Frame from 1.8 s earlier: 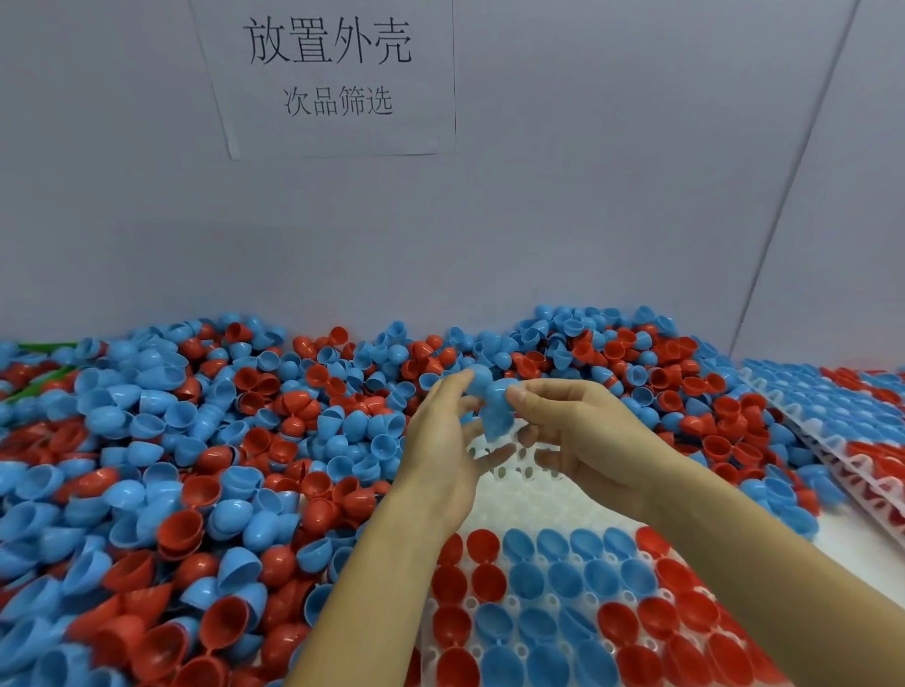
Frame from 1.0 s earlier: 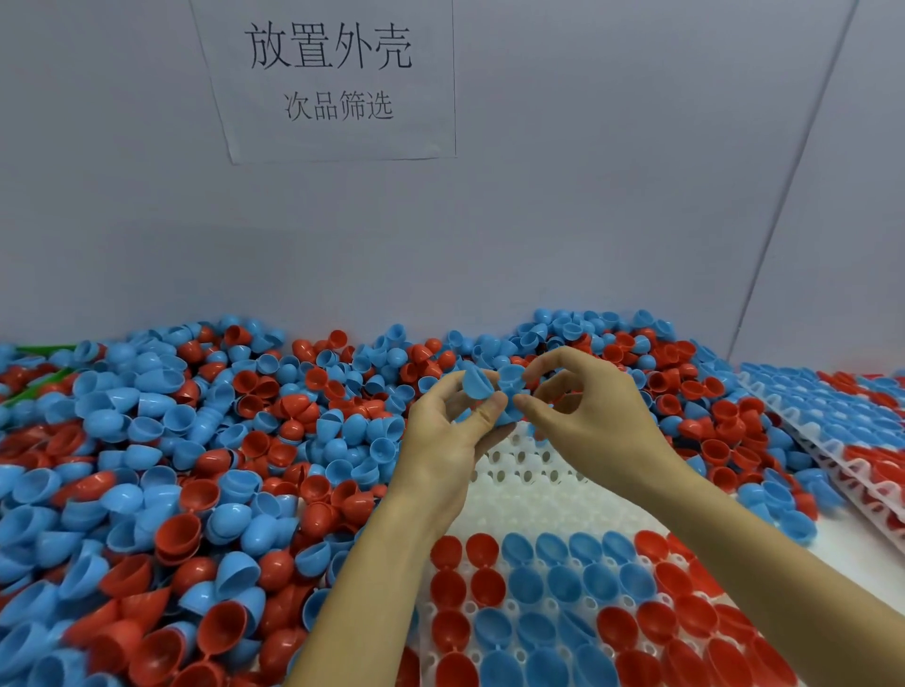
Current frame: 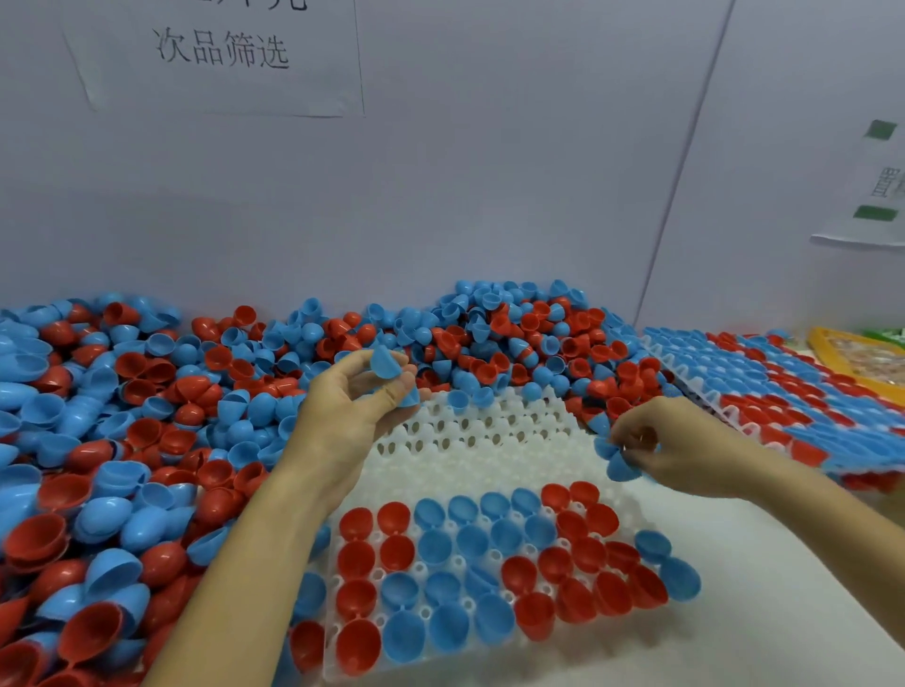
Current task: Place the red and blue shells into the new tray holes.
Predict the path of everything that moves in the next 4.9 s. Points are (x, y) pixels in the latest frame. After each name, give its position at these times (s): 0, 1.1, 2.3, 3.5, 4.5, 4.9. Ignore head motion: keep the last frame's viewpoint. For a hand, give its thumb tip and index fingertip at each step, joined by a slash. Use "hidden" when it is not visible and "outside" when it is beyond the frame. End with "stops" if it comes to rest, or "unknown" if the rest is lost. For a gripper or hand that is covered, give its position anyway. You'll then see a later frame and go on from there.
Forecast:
blue hinged shell: (617, 458) (623, 506) (614, 495) stops
blue hinged shell: (392, 375) (394, 374) (369, 456) (356, 479) stops
blue hinged shell: hidden hidden (318, 521) (321, 509) (377, 367) (402, 329)
red hinged shell: hidden hidden (301, 521) hidden (353, 378) (381, 338)
left hand: (407, 376)/(406, 358) (401, 364)/(413, 356) (298, 336)/(307, 347) (324, 548)/(333, 472) (400, 395)/(394, 324) (422, 350)/(409, 289)
right hand: (622, 453)/(600, 451) (615, 496)/(601, 494) (372, 453)/(383, 453) (436, 455)/(408, 451) (368, 361)/(371, 348) (401, 347)/(384, 324)

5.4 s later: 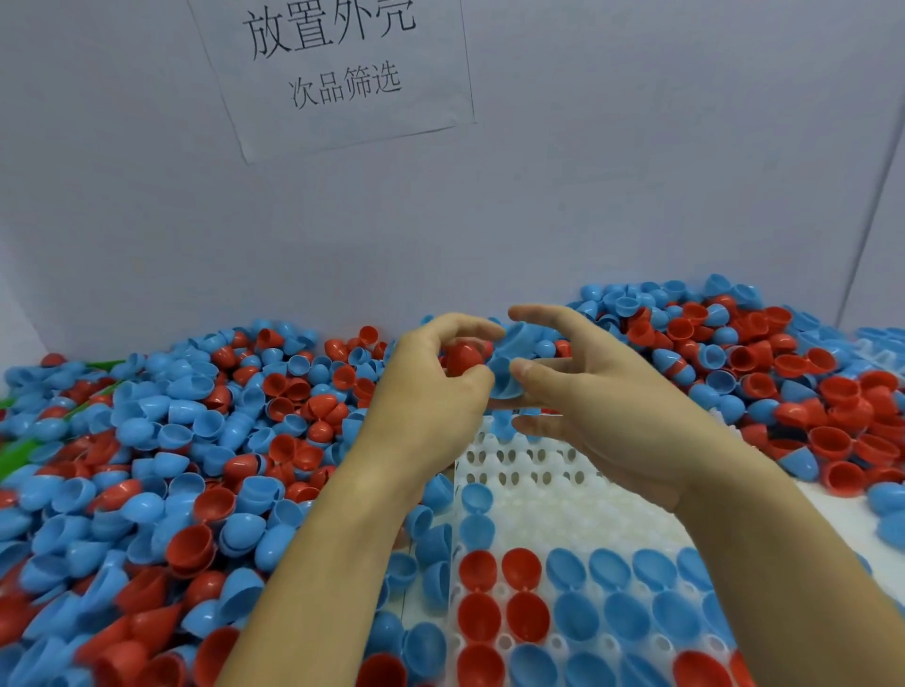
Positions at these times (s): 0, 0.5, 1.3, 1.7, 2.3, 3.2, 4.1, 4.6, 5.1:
blue hinged shell: (513, 358) (478, 355) (496, 404) (504, 481) (511, 518) stops
red hinged shell: (464, 360) hidden hidden hidden hidden (485, 370) (475, 409) (546, 506) (551, 517)
left hand: (479, 366)/(510, 328) (509, 343)/(504, 364) (501, 370)/(509, 382) (471, 357)/(481, 369) (456, 354)/(476, 355) (509, 377)/(485, 289) (482, 351)/(489, 353) (470, 349)/(475, 359) (396, 325)/(438, 328)
right hand: (512, 362)/(503, 310) (510, 384)/(472, 350) (498, 386)/(494, 376) (502, 473)/(498, 458) (525, 503)/(512, 494) (504, 329)/(479, 357) (486, 411)/(472, 386) (554, 493)/(549, 491) (569, 498)/(551, 493)

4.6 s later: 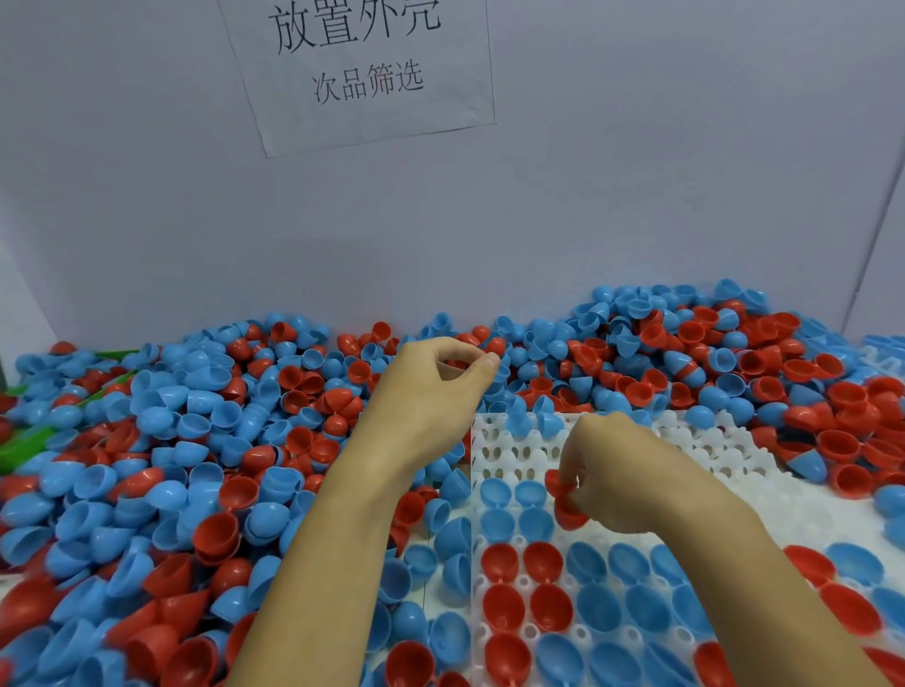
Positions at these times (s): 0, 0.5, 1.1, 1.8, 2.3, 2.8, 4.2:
left hand: (497, 345)/(501, 355) (427, 319)/(469, 323) (437, 465)/(447, 394) (394, 422)/(426, 375) (498, 392)/(458, 352) (453, 391)/(461, 364) (614, 416)/(617, 397)
right hand: (572, 488)/(566, 487) (587, 494)/(568, 489) (560, 459)/(546, 443) (557, 454)/(543, 436) (578, 447)/(564, 425) (575, 452)/(564, 427) (628, 436)/(611, 413)

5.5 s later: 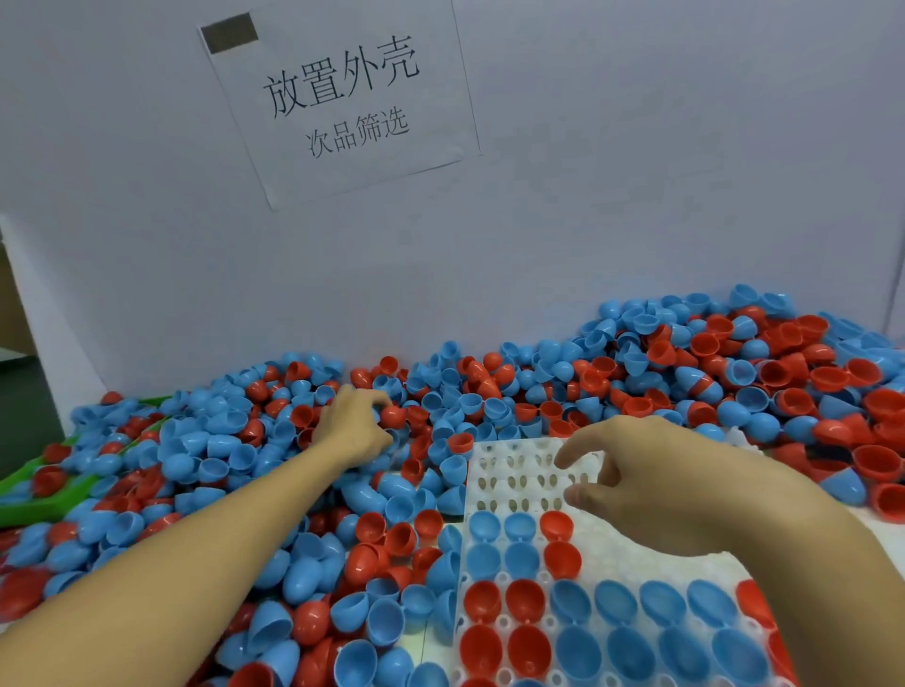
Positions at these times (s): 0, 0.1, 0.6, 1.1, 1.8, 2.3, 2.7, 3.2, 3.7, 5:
handful of red and blue shells: (385, 425) (378, 418) (362, 405) (396, 409) (427, 405) (394, 410) (368, 403) (359, 404) (367, 404) (395, 385)
blue hinged shell: hidden hidden hidden hidden (444, 442) (514, 426) (617, 495) (591, 550) (591, 552) (521, 570)
red hinged shell: hidden hidden (389, 442) (425, 474) (422, 503) (411, 480) (393, 474) (382, 472) (387, 477) (423, 476)
red hinged shell: hidden hidden (322, 344) (359, 344) (402, 331) (349, 347) (328, 345) (317, 342) (326, 343) (355, 327)
left hand: (386, 439)/(394, 416) (380, 420)/(387, 401) (350, 369)/(349, 362) (383, 373)/(416, 370) (411, 372)/(456, 375) (389, 363)/(402, 374) (368, 365)/(389, 367) (355, 360)/(373, 368) (366, 360)/(382, 368) (404, 354)/(415, 341)
right hand: (552, 479)/(543, 447) (552, 479)/(543, 445) (516, 470)/(502, 447) (497, 417)/(481, 397) (488, 431)/(460, 422) (546, 414)/(518, 409) (620, 484)/(605, 475) (599, 532)/(581, 524) (596, 543)/(588, 535) (422, 454)/(477, 540)

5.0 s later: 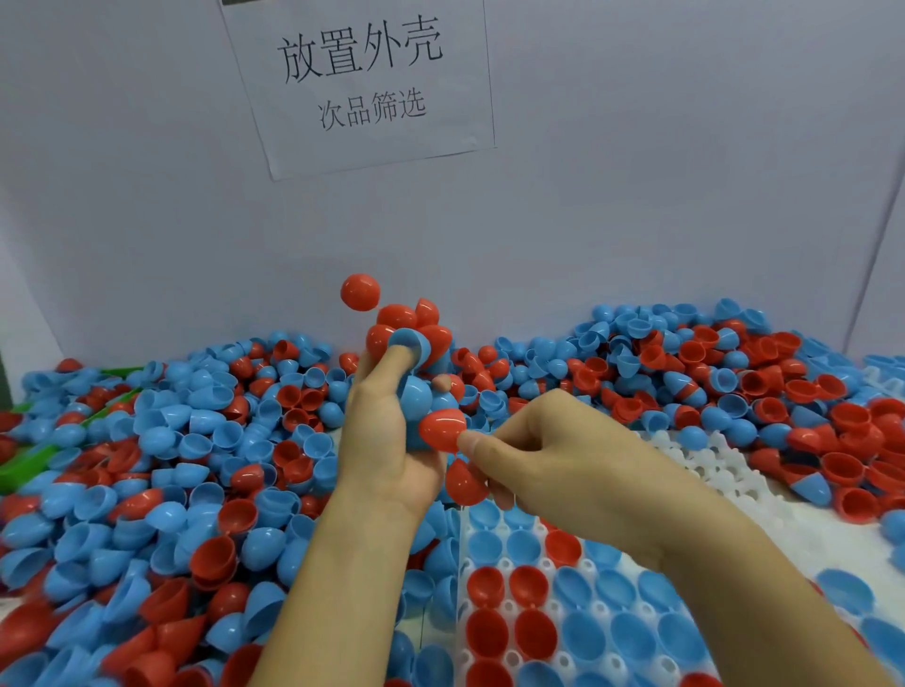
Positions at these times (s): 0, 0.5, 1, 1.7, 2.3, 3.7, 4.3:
handful of red and blue shells: (412, 365) (410, 350) (384, 355) (403, 353) (393, 356) (437, 366) (502, 402)
red hinged shell: (454, 455) (446, 454) (438, 467) (463, 435) (606, 406) (634, 532) (634, 532)
red hinged shell: (375, 303) (368, 281) (332, 300) (356, 295) (350, 300) (409, 302) (506, 375)
left hand: (428, 334)/(431, 324) (404, 323)/(433, 310) (384, 327)/(398, 315) (411, 317)/(445, 325) (404, 328)/(410, 331) (454, 345)/(461, 338) (530, 392)/(537, 375)
right hand: (450, 434)/(505, 520) (442, 428)/(448, 495) (429, 466)/(438, 478) (457, 441)/(442, 420) (602, 403)/(598, 416) (563, 400)/(539, 401) (546, 336)/(536, 333)

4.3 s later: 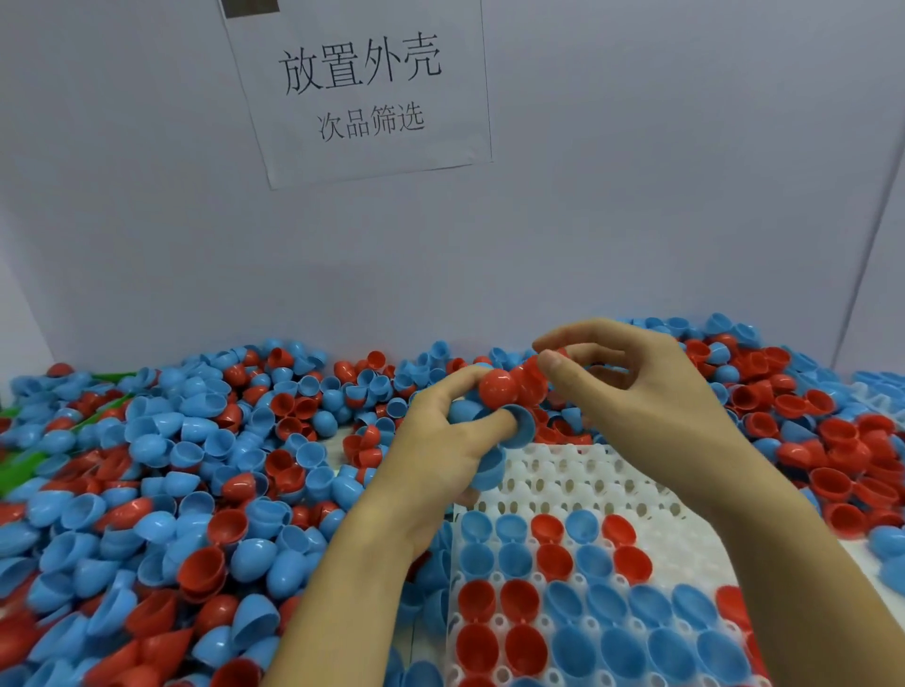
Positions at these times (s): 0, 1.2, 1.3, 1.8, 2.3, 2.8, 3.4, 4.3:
handful of red and blue shells: (495, 415) (471, 388) (457, 380) (442, 375) (443, 376) (479, 406) (505, 413) (485, 422)
red hinged shell: (533, 375) (595, 399) (616, 411) (663, 550) stops
red hinged shell: hidden (501, 354) (485, 348) (473, 339) (473, 338) (520, 369) (557, 383) (530, 393)
red hinged shell: (499, 388) (464, 357) (447, 351) (430, 342) (430, 343) (476, 369) (530, 371) (531, 526)
left hand: (523, 406)/(530, 388) (497, 376)/(499, 353) (478, 369)/(482, 351) (465, 359)/(468, 338) (466, 365)/(468, 341) (509, 391)/(513, 369) (529, 395)/(537, 358) (502, 389)/(515, 375)
right hand: (539, 351)/(530, 348) (589, 392)/(590, 401) (608, 406)/(609, 413) (676, 543)/(681, 555) (672, 541)/(666, 553) (543, 342)/(531, 329) (573, 373)/(559, 367) (553, 385)/(521, 379)

